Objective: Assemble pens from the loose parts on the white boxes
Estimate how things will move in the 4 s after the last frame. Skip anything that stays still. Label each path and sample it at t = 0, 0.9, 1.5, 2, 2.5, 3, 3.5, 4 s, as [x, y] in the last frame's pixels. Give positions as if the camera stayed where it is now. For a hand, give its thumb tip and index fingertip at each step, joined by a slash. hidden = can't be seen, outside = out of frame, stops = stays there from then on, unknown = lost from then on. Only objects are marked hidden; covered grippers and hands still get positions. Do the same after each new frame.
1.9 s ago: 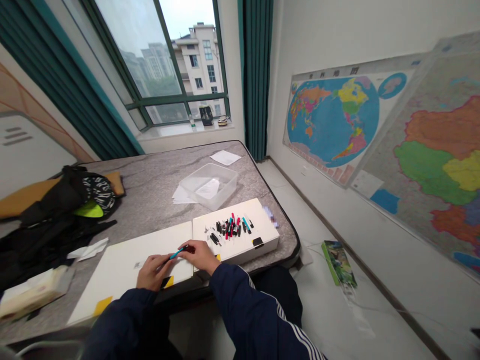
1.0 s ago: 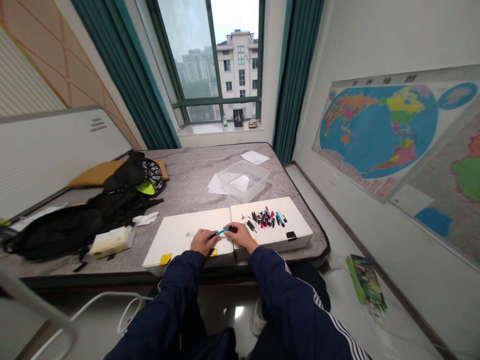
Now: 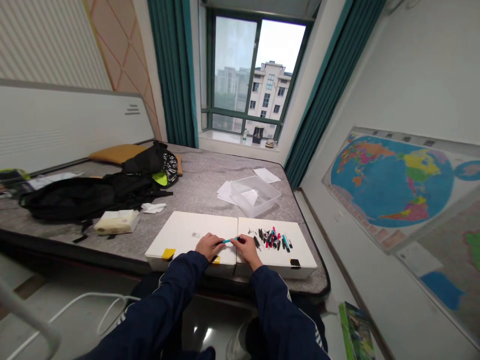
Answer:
teal pen with black ends: [228, 240] [228, 239] [228, 240] [224, 232] [222, 230] [225, 233] stops
left hand: [225, 245]/[225, 242] [225, 244]/[225, 244] [225, 244]/[225, 242] [219, 238]/[221, 236] [217, 237]/[218, 234] [219, 239]/[219, 236] stops
right hand: [232, 240]/[233, 243] [234, 238]/[233, 231] [236, 237]/[235, 238] [237, 233]/[236, 236] [261, 228]/[260, 229] [262, 236]/[259, 235] [257, 230]/[255, 230] [257, 231]/[254, 230]

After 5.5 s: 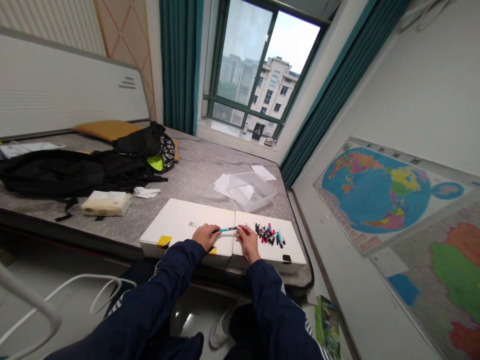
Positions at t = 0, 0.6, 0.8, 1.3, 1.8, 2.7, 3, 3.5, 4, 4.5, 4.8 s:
teal pen with black ends: [226, 230] [225, 231] [225, 231] [225, 230] [225, 231] [225, 230] [228, 229] [229, 229] [230, 229] [224, 222] [194, 209]
left hand: [220, 233]/[220, 231] [219, 233]/[220, 230] [219, 233]/[219, 230] [219, 232]/[219, 230] [219, 232]/[219, 230] [220, 232]/[221, 230] [219, 233]/[221, 230] [221, 232]/[220, 230] [221, 233]/[221, 229] [215, 227]/[214, 225] [190, 214]/[187, 214]
right hand: [239, 229]/[239, 227] [239, 227]/[237, 236] [240, 226]/[237, 241] [238, 228]/[237, 235] [238, 228]/[237, 235] [239, 228]/[238, 234] [244, 226]/[241, 233] [246, 225]/[243, 232] [245, 226]/[242, 232] stops

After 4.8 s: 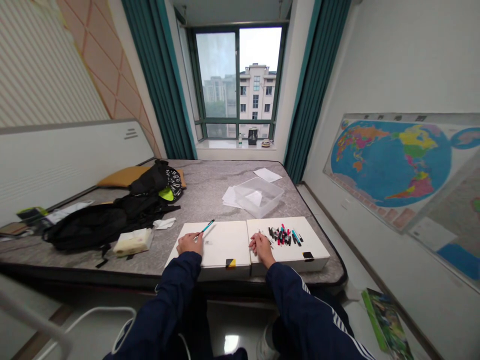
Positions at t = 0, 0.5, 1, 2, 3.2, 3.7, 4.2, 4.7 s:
teal pen with black ends: [205, 228] [198, 237] stops
left hand: [202, 234]/[200, 235] [196, 243]/[187, 236] [240, 215]/[242, 222] [232, 237]/[235, 242] unknown
right hand: [255, 233]/[252, 239] [254, 234]/[252, 240] [253, 233]/[251, 238] [252, 234]/[251, 239] [270, 237]/[269, 237] [269, 241]/[270, 232] [269, 244]/[270, 236] [267, 241]/[269, 235]

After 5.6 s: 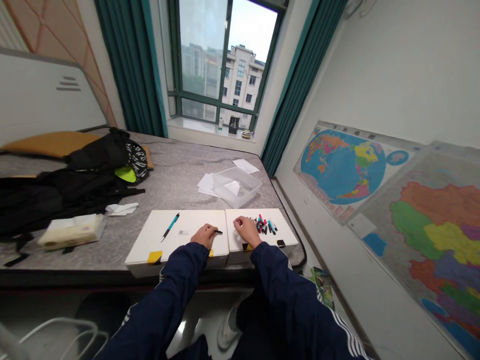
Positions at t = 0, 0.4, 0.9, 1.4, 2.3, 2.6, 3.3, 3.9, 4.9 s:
black pen grip section: [217, 232] [214, 231] [212, 229] [214, 228] [210, 224] [209, 224] [210, 223] [211, 225] [202, 224]
teal pen barrel: [271, 226] [271, 226] [271, 226] [273, 226] [223, 225] [225, 225] [224, 227] [219, 228] [206, 222]
left hand: [215, 231]/[217, 229] [211, 230]/[215, 228] [211, 231]/[214, 228] [212, 231]/[214, 228] [208, 228]/[212, 224] [206, 227]/[209, 223] [208, 227]/[209, 222] [215, 229]/[215, 229] [208, 227]/[207, 229]
right hand: [236, 222]/[235, 223] [276, 216]/[274, 218] [273, 233]/[275, 232] [274, 232]/[276, 234] [227, 230]/[227, 229] [231, 228]/[230, 227] [233, 227]/[231, 226] [226, 232]/[227, 231] [235, 225]/[234, 229]

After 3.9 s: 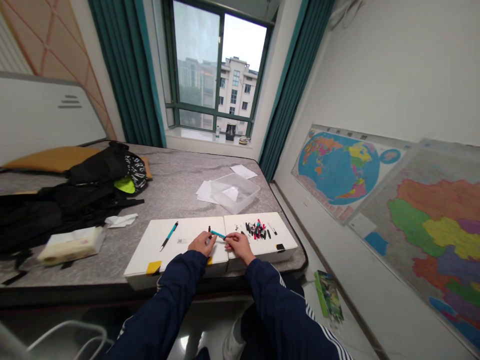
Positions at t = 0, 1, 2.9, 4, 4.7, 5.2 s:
black pen grip section: [209, 232] [201, 232] [201, 228] stops
teal pen barrel: [218, 235] [205, 230] stops
right hand: [225, 239]/[226, 238] [234, 231]/[234, 235] [240, 231]/[241, 231] [241, 237]/[239, 235] [246, 236]/[245, 235] unknown

